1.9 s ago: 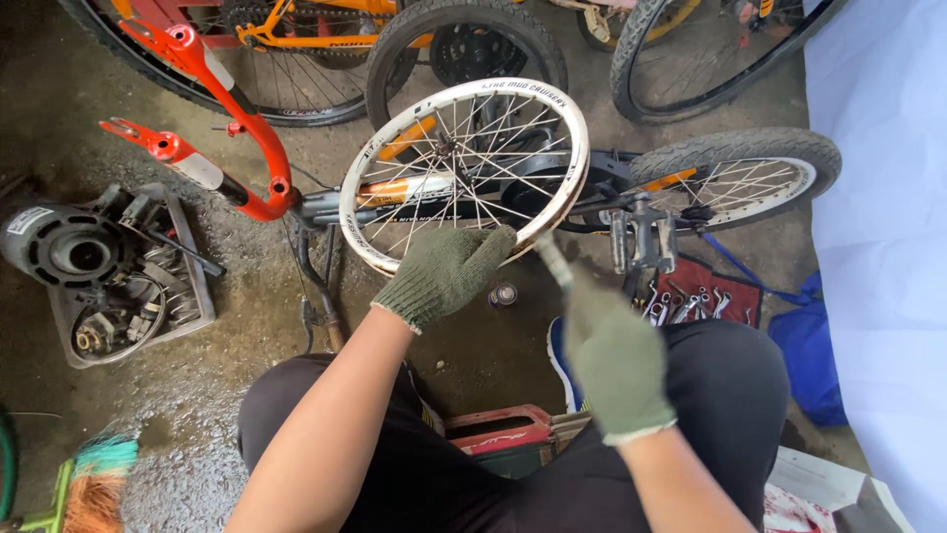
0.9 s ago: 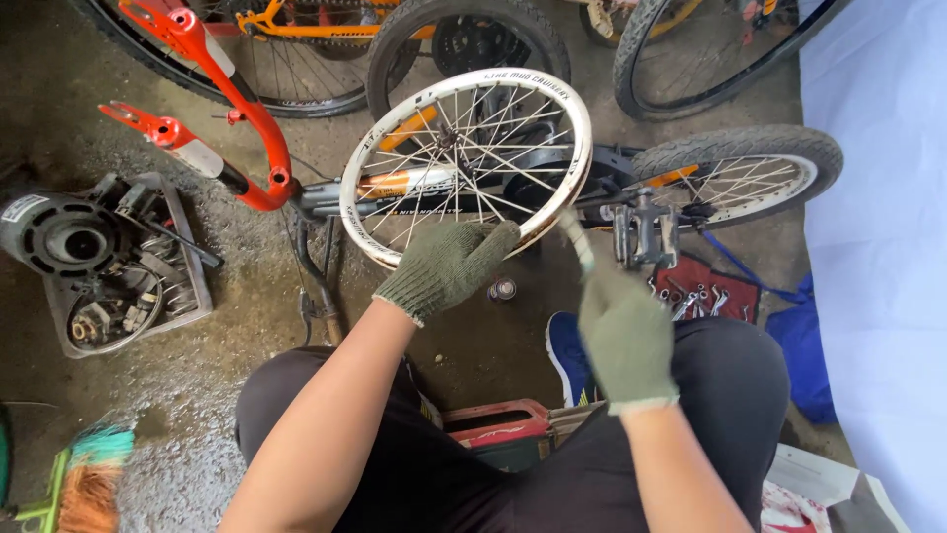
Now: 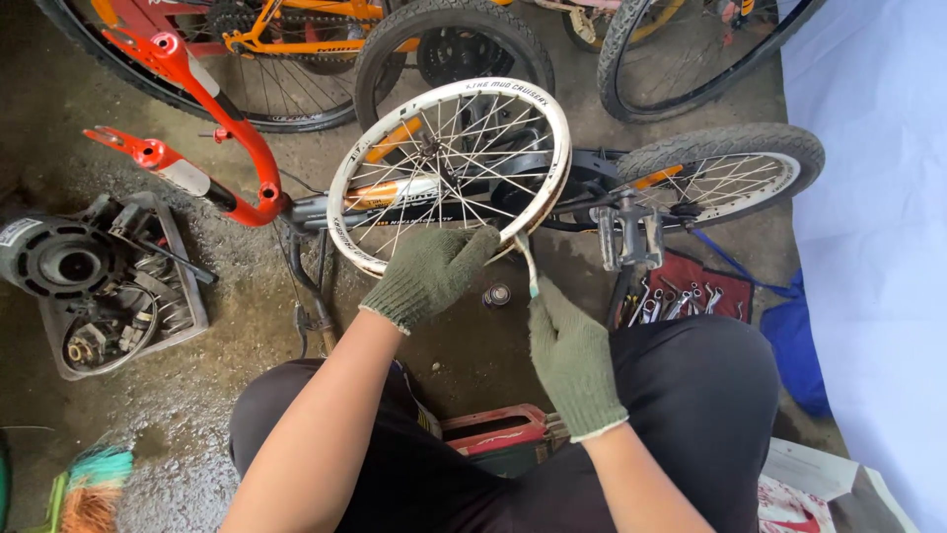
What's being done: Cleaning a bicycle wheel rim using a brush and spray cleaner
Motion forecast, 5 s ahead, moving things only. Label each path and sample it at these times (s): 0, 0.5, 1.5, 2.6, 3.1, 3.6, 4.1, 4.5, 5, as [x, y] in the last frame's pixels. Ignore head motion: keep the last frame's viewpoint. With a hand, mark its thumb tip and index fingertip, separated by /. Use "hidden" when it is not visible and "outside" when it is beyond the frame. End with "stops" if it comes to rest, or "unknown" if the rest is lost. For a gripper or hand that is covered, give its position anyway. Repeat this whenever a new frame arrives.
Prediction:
white toothbrush: [531, 275] [557, 225] [557, 234] [550, 248] [544, 270] [553, 263] [548, 244] [553, 245] [581, 217]
right hand: [545, 307]/[544, 275] [552, 274]/[564, 253] [549, 283]/[554, 261] [543, 282]/[560, 269] [550, 301]/[561, 272] [570, 285]/[562, 262] [579, 250]/[568, 239] [581, 257]/[572, 240] [602, 245]/[595, 218]

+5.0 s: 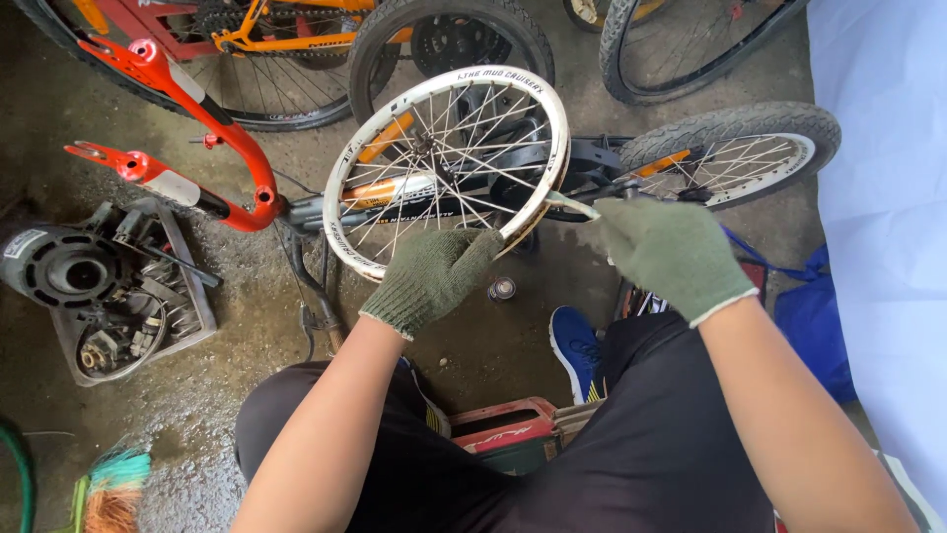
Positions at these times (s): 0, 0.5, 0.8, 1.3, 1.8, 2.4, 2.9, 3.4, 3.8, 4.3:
white toothbrush: [583, 209] [568, 232] [583, 215] [588, 208] [578, 224] [576, 230] [590, 201] [588, 199] [567, 214] [572, 150]
left hand: [497, 241]/[494, 240] [493, 244]/[489, 242] [490, 247]/[488, 231] [496, 241]/[488, 248] [479, 240]/[479, 238] [492, 243]/[494, 246] [496, 247]/[488, 257] [499, 251]/[486, 263] stops
right hand: [606, 237]/[598, 210] [591, 261]/[590, 241] [599, 239]/[600, 219] [605, 244]/[610, 221] [592, 259]/[593, 239] [588, 265]/[597, 245] [601, 232]/[605, 214] [587, 235]/[605, 219] [572, 258]/[579, 210] [545, 220]/[580, 175]

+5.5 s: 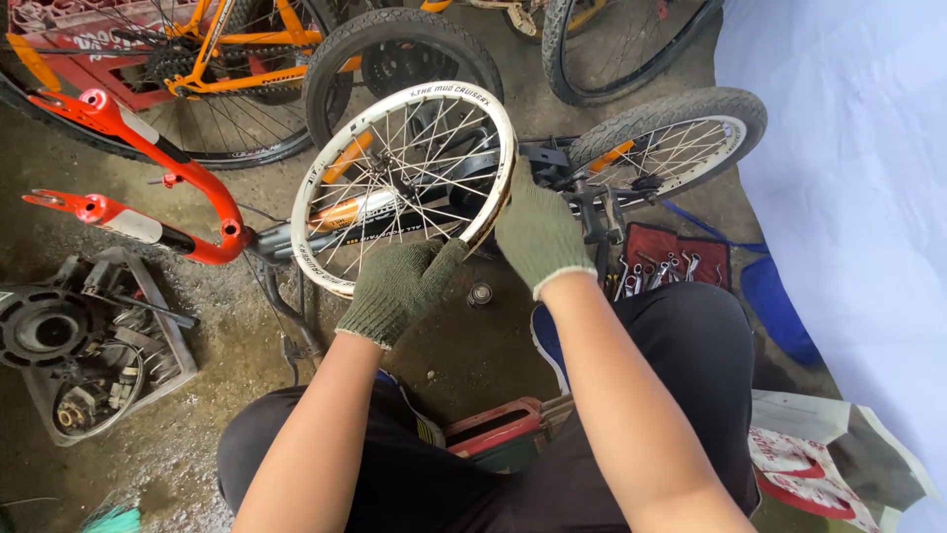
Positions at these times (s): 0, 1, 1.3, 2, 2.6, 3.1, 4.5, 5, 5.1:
white toothbrush: hidden [502, 216] hidden hidden hidden [490, 237] [504, 220] stops
left hand: [456, 251]/[447, 257] [452, 243]/[449, 252] [434, 233]/[447, 259] [456, 248]/[445, 260] [457, 257]/[447, 261] [457, 255]/[450, 266] [459, 246]/[447, 273] [453, 248]/[442, 265] [453, 253]/[455, 270]
right hand: [516, 218]/[520, 152] [508, 295]/[516, 233] [516, 193]/[526, 130] [509, 201]/[522, 141] [507, 229]/[522, 171] [486, 311]/[500, 248] [493, 282]/[518, 217] [510, 258]/[529, 185] [497, 287]/[513, 227]

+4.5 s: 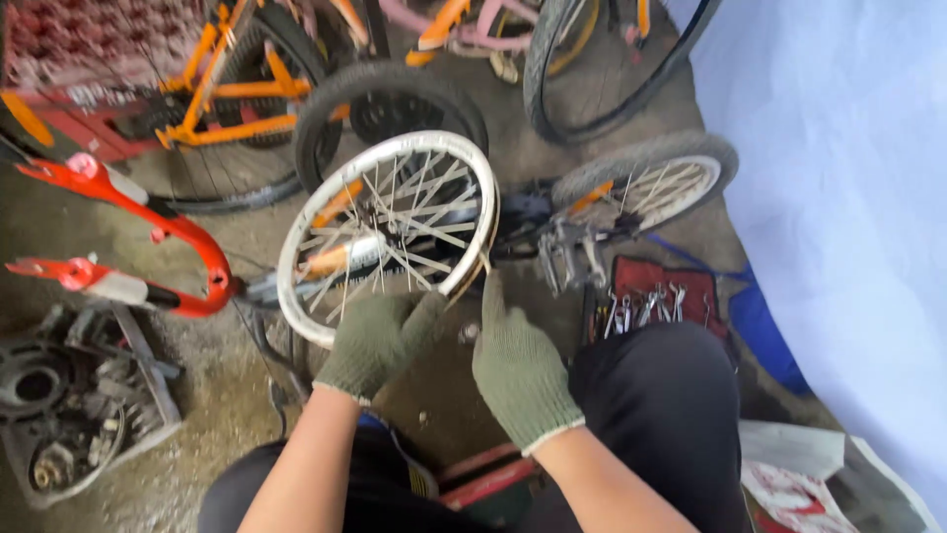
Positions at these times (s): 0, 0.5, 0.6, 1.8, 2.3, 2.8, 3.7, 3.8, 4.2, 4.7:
white toothbrush: [487, 264] [489, 260] [489, 259] hidden hidden [492, 246] [498, 231] [499, 229] [502, 222] [484, 274]
left hand: [442, 292]/[432, 317] [437, 293]/[427, 308] [437, 298]/[441, 313] [432, 296]/[429, 306] [423, 288]/[432, 297] [437, 295]/[427, 314] [434, 299]/[419, 331] [434, 297]/[419, 333] [436, 298]/[425, 331] [440, 300]/[428, 316]
right hand: [478, 324]/[499, 261] [494, 300]/[510, 230] [482, 329]/[496, 269] [499, 306]/[510, 234] [497, 278]/[505, 221] [492, 326]/[490, 282] [494, 251]/[506, 202] [502, 263]/[506, 215] [505, 281]/[511, 225] [495, 365]/[498, 334]

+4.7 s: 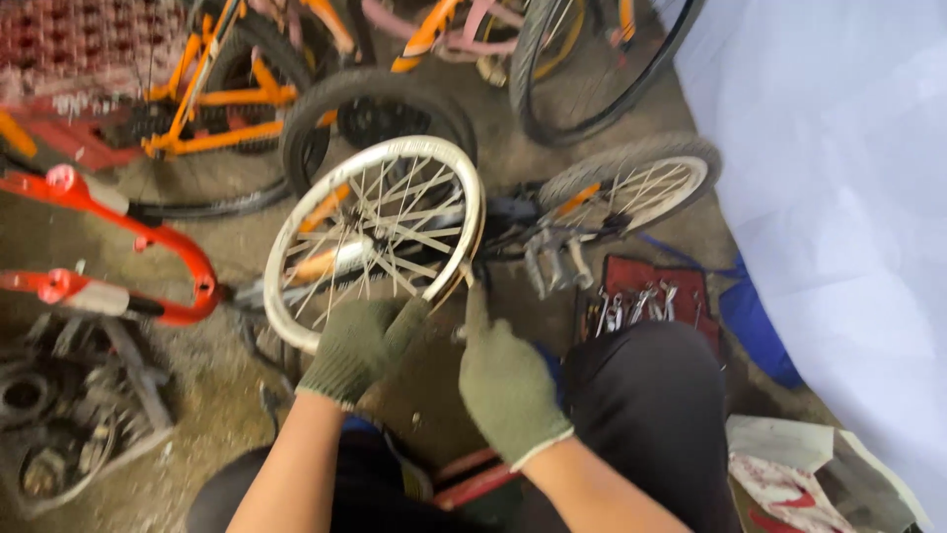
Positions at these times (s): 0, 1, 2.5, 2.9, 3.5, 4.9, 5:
white toothbrush: [469, 275] hidden hidden [471, 241] [451, 290] [472, 295] [496, 271]
right hand: [482, 367]/[485, 336] [477, 267]/[478, 224] [472, 277]/[484, 213] [477, 311]/[496, 268] [469, 368]/[449, 315] [497, 307]/[483, 297] [525, 272]/[513, 262]

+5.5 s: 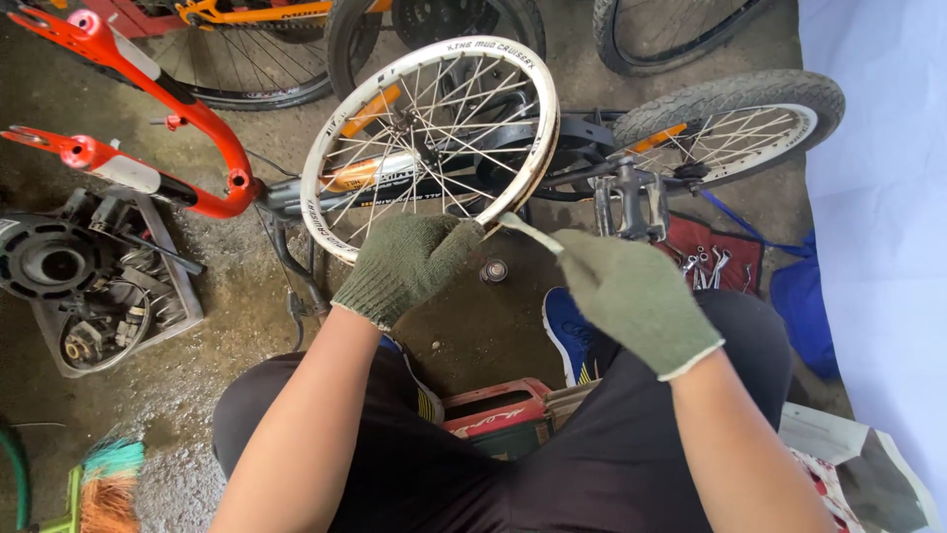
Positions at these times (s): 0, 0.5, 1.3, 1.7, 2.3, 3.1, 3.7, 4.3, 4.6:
white toothbrush: [543, 238] [600, 189] [569, 208] [579, 155] [566, 170] [563, 165] [564, 166] [564, 206] [574, 162]
left hand: [476, 242]/[471, 245] [475, 233]/[463, 239] [474, 218]/[443, 259] [473, 238]/[465, 239] [477, 235]/[468, 236] stops
right hand: [566, 263]/[556, 241] [615, 219]/[628, 205] [605, 221]/[600, 212] [589, 178]/[591, 175] [558, 199]/[554, 203] [542, 204]/[559, 184] [552, 190]/[558, 172] [565, 229]/[578, 216] [577, 170]/[596, 154]

